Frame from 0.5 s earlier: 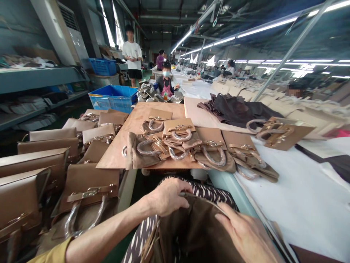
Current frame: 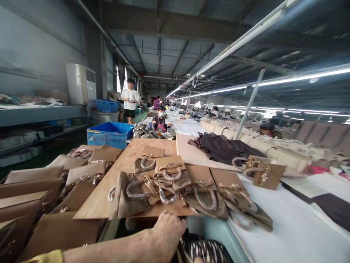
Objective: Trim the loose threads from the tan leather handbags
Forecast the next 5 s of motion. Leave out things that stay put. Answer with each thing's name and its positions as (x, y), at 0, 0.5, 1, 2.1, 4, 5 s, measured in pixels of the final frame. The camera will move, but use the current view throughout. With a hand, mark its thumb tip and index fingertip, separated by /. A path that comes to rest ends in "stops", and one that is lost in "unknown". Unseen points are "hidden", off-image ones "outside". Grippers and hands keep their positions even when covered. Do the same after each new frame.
tan leather and olive fabric handbag: (186, 256) outside outside outside outside outside
left hand: (167, 256)/(177, 239) outside/(187, 251) (182, 254)/(195, 250) (190, 260)/outside (194, 252)/(194, 255) (190, 243)/(190, 246)

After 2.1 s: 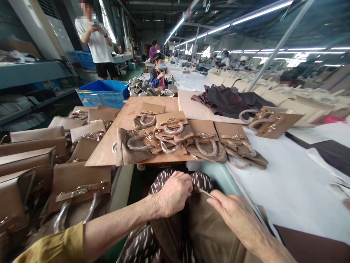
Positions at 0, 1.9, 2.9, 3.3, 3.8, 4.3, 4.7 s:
tan leather and olive fabric handbag: (194, 228) (201, 224) (203, 222) (208, 223) (206, 230) (196, 225) (201, 228)
left hand: (190, 192)/(190, 194) (194, 187)/(193, 189) (190, 181)/(190, 184) (192, 180)/(190, 182) (198, 187)/(198, 186) (186, 194)/(194, 190) (190, 186)/(193, 191)
right hand: (210, 196)/(214, 206) (218, 197)/(222, 208) (217, 197)/(221, 207) (219, 196)/(222, 204) (206, 186)/(200, 188) (204, 190)/(203, 196) (203, 188)/(201, 194)

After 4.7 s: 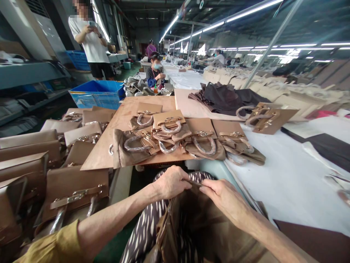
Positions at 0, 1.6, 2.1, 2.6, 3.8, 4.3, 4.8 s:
tan leather and olive fabric handbag: (202, 229) (208, 231) (205, 231) (201, 231) (200, 221) stops
left hand: (190, 186)/(193, 191) (192, 186)/(191, 192) (188, 187)/(185, 193) (187, 189)/(191, 195) (183, 181)/(186, 182) (187, 189)/(191, 195) (189, 184)/(190, 187)

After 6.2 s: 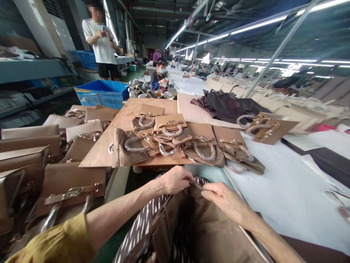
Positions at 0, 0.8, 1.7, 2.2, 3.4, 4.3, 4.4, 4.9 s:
tan leather and olive fabric handbag: (197, 228) (198, 237) (194, 235) (190, 206) (183, 234) (185, 232) stops
left hand: (186, 184)/(193, 186) (190, 189)/(198, 193) (183, 191)/(186, 195) (163, 173)/(171, 171) (173, 192)/(181, 193) (184, 196)/(183, 202) (183, 195)/(182, 201) (181, 193)/(179, 198)
right hand: (203, 192)/(207, 205) (201, 187)/(198, 194) (196, 187)/(190, 188) (194, 161)/(198, 167) (202, 205)/(210, 220) (199, 206)/(213, 218) (199, 204)/(211, 217) (198, 201)/(208, 219)

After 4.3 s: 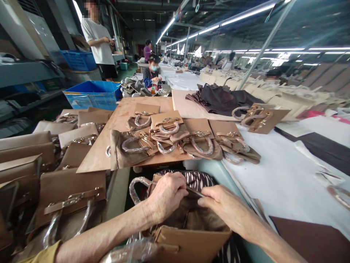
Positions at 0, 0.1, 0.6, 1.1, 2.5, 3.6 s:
left hand: (186, 191)/(185, 198) (185, 191)/(184, 197) (183, 189)/(181, 194) (185, 189)/(183, 193) (167, 187)/(171, 187) (168, 196)/(170, 199)
right hand: (201, 200)/(214, 210) (200, 198)/(213, 209) (199, 195)/(210, 211) (199, 195)/(207, 210) (193, 195)/(202, 209) (193, 194)/(199, 206)

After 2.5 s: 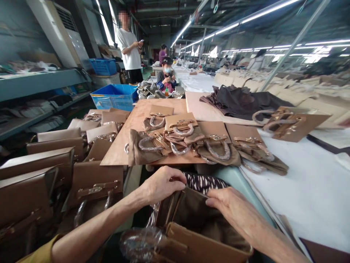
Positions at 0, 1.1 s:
left hand: (183, 187)/(187, 188) (183, 197)/(185, 200)

